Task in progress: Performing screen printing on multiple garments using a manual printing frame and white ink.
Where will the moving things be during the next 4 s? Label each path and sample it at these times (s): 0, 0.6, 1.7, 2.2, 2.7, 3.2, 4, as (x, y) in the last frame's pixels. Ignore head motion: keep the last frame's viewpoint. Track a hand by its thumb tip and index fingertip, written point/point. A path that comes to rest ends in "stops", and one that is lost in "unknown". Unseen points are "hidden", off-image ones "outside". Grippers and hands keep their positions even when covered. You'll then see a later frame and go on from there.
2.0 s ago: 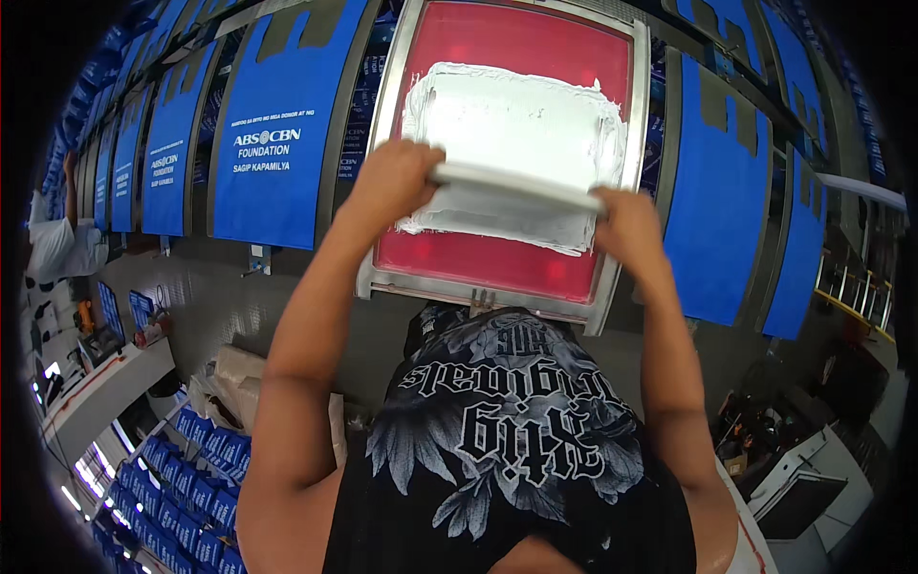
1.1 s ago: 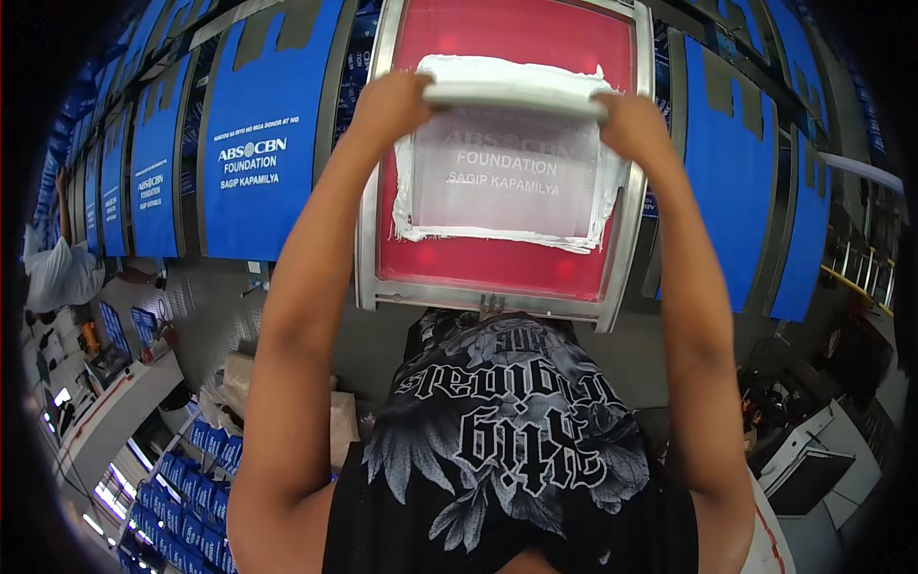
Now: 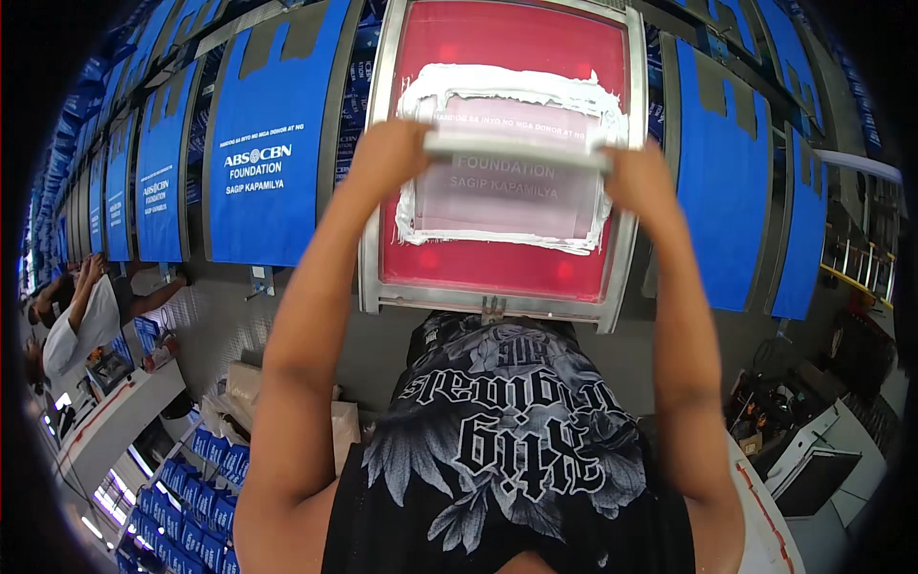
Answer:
metal screen printing frame with red mesh: (505, 155) (505, 155) (510, 141) (496, 171) (582, 168) (560, 151) (562, 148)
metal-handled squeegee: (514, 152) (521, 70) (508, 250) (510, 177) (603, 209) (572, 171) (574, 177)
left hand: (437, 165)/(437, 139) (444, 66)/(423, 40) (501, 307)/(490, 333) (359, 209)/(347, 206) (453, 214)/(444, 198) (445, 190)/(435, 180) (456, 189)/(433, 172)
right hand: (617, 189)/(601, 163) (621, 93)/(599, 69) (565, 267)/(555, 240) (603, 198)/(603, 186) (680, 233)/(680, 216) (648, 185)/(647, 171) (649, 197)/(650, 180)

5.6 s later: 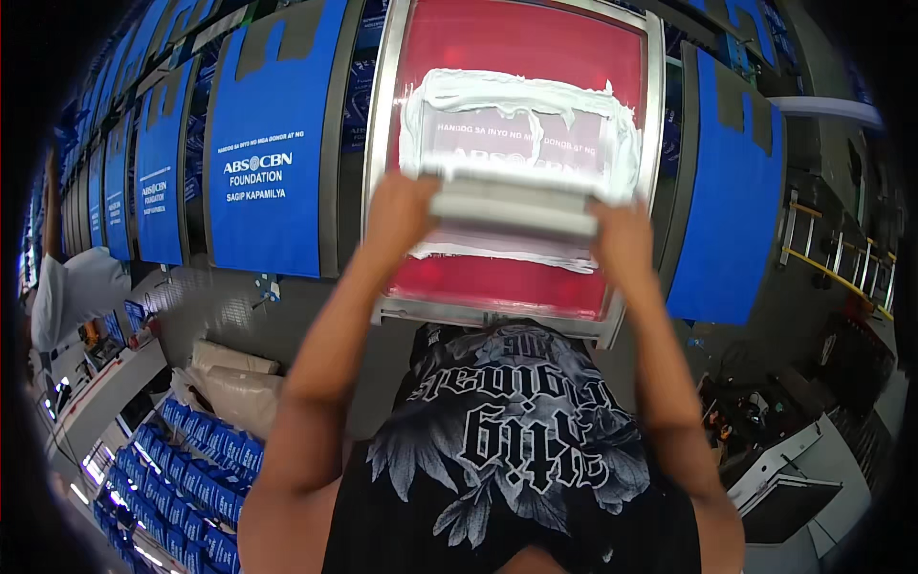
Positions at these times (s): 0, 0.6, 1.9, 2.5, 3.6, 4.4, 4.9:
metal screen printing frame with red mesh: (516, 158) (516, 158) (515, 159) (516, 154) (553, 171) (546, 165) (545, 161)
metal-handled squeegee: (512, 210) (534, 110) (517, 51) (501, 253) (562, 202) (554, 185) (558, 192)
left hand: (426, 220)/(437, 203) (454, 119)/(453, 98) (499, 336)/(494, 350) (499, 319)/(486, 337) (413, 202)/(418, 197) (430, 198)/(435, 191) (442, 206)/(427, 194)
right hand: (602, 246)/(586, 218) (623, 150)/(607, 125) (587, 76)/(565, 47) (570, 273)/(561, 247) (640, 225)/(642, 209) (629, 198)/(630, 184) (628, 208)/(629, 192)

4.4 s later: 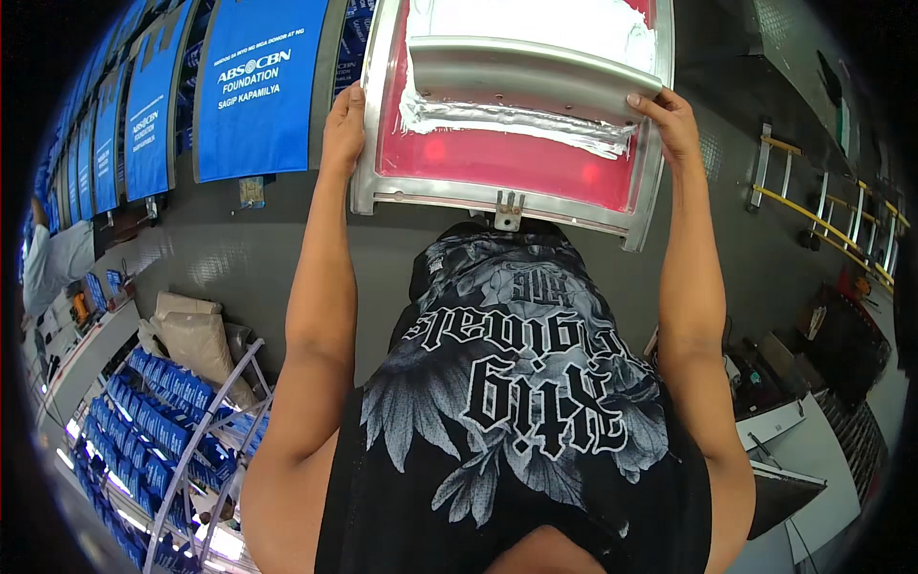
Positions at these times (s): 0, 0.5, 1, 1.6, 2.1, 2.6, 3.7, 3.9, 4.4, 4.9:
metal-handled squeegee: (528, 77) (533, 89) (536, 38) (526, 78) (522, 107) (526, 119) outside outside (503, 112) (514, 109)
left hand: (356, 88)/(370, 85) (373, 98)/(358, 88) (441, 34)/(447, 14) (439, 78)/(445, 56) (432, 104)/(444, 79) (433, 109)/(445, 92) (456, 83)/(435, 78) (495, 226)/(490, 238) (511, 215)/(508, 243) (492, 206)/(478, 225)
right hand: (631, 100)/(632, 87) (629, 115)/(630, 98) (636, 67)/(626, 53) (625, 108)/(609, 79) (615, 129)/(601, 100) (620, 141)/(604, 117) outside (612, 0)/outside (589, 128)/(561, 99) (617, 135)/(615, 112)

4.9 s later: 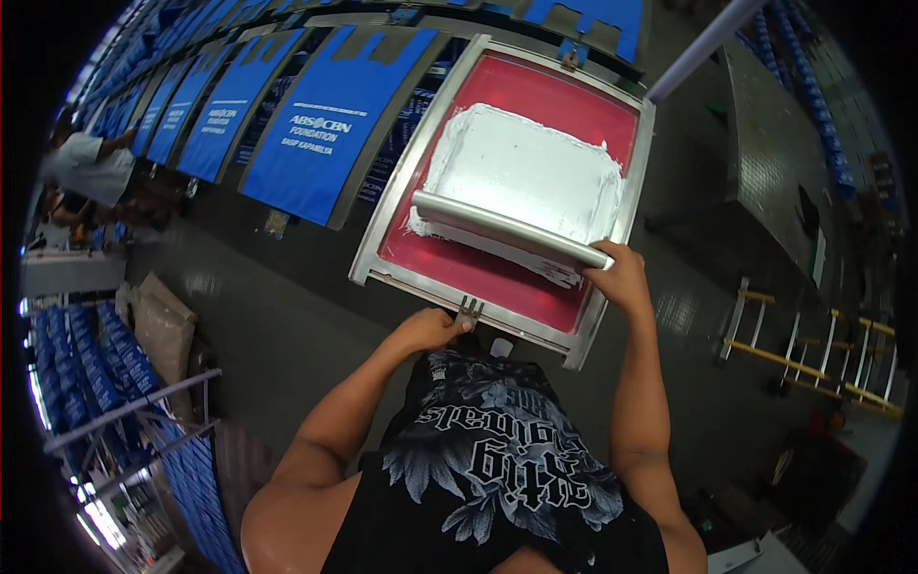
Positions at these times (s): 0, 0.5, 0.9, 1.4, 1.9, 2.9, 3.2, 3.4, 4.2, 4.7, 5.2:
metal screen printing frame with red mesh: (516, 194) (536, 207) (701, 306) (731, 313) (745, 296) (721, 213) (594, 148) (496, 196) (431, 308) stops
metal-handled squeegee: (509, 235) (546, 236) (707, 345) (725, 349) (739, 327) (727, 243) (622, 162) (534, 190) (445, 290) (437, 290) (481, 277)
left hand: (468, 317)/(452, 332) (410, 219)/(405, 210) (641, 282)/(628, 259) (692, 254)/(684, 239) (709, 213)/(702, 214) (638, 192)/(624, 182) (530, 231)/(517, 229) (501, 310)/(488, 315) (510, 378)/(508, 385) (500, 381)/(502, 385) (509, 327)/(493, 345)
right hand: (591, 272)/(593, 251) (624, 268)/(626, 256) (741, 397)/(746, 385) (745, 406)/(750, 399) (757, 385)/(762, 382) (767, 297)/(768, 283) (688, 157)/(677, 140) (583, 135)/(565, 125) (422, 232)/(412, 233) (418, 229)/(408, 230) (453, 207)/(439, 217)

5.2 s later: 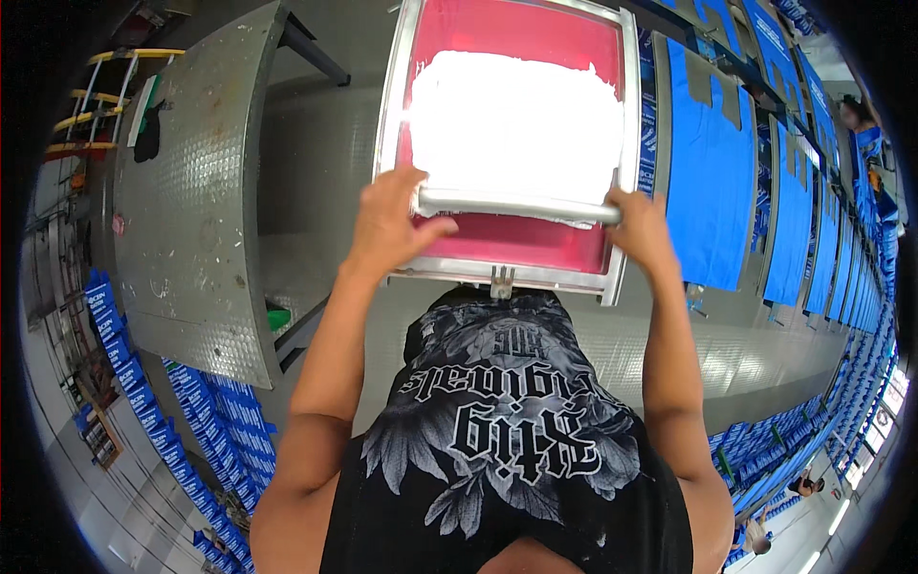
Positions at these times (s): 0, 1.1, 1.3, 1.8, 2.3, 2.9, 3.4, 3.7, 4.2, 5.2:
metal screen printing frame with red mesh: (511, 136) (511, 136) (511, 136) (511, 136) (511, 136) (511, 136) (510, 138) (504, 130) (504, 131) (685, 185)
metal-handled squeegee: (516, 207) (526, 88) (511, 207) (512, 190) (518, 178) (514, 51) (517, 45) (503, 177) (512, 180) (706, 210)
left hand: (436, 211)/(421, 180) (457, 95)/(451, 82) (429, 200)/(436, 181) (431, 184)/(440, 165) (438, 175)/(442, 156) (452, 62)/(430, 43) (507, 299)/(503, 317) (511, 293)/(507, 314) (480, 276)/(463, 289) (612, 205)/(592, 194)
right hand: (611, 223)/(607, 201) (604, 114)/(591, 98) (600, 220)/(584, 197) (605, 202)/(588, 181) (611, 198)/(594, 173) (607, 73)/(590, 55) (581, 58)/(556, 38) (581, 187)/(560, 165) (598, 202)/(600, 180) (753, 234)/(750, 223)

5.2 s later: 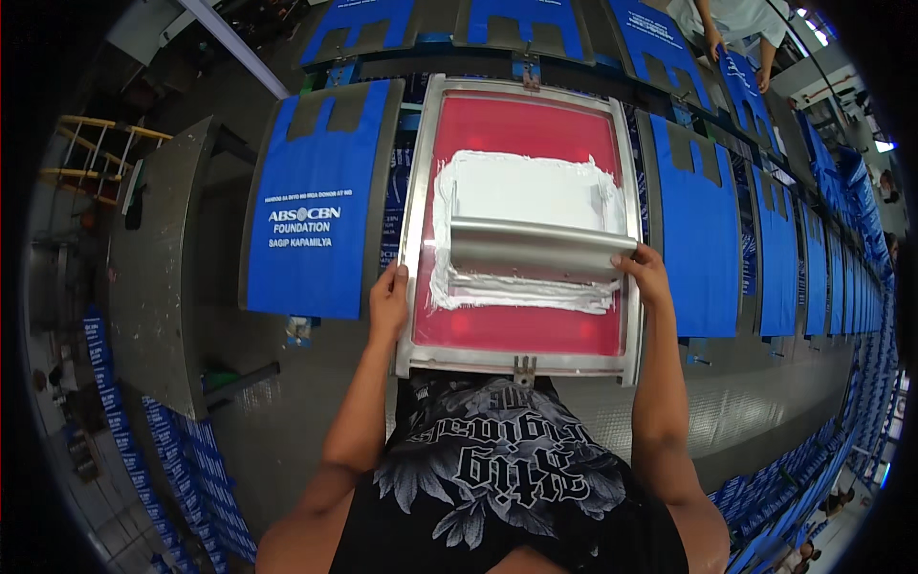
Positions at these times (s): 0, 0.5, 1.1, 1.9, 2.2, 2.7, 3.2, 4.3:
metal-handled squeegee: (541, 250) (541, 232) (538, 293) (537, 308) (541, 181) (541, 174) (543, 183) (525, 269)
left hand: (401, 267)/(398, 260) (404, 250)/(400, 248) (475, 297)/(463, 261) (465, 313)/(473, 294) (476, 196)/(472, 182) (485, 184)/(474, 170) (490, 191)/(482, 175) (538, 369)/(534, 389)
right hand: (614, 260)/(614, 248) (617, 245)/(617, 235) (621, 299)/(615, 278) (611, 311)/(597, 292) (612, 207)/(596, 192) (609, 201)/(593, 186) (612, 203)/(596, 186) (596, 279)/(576, 257)

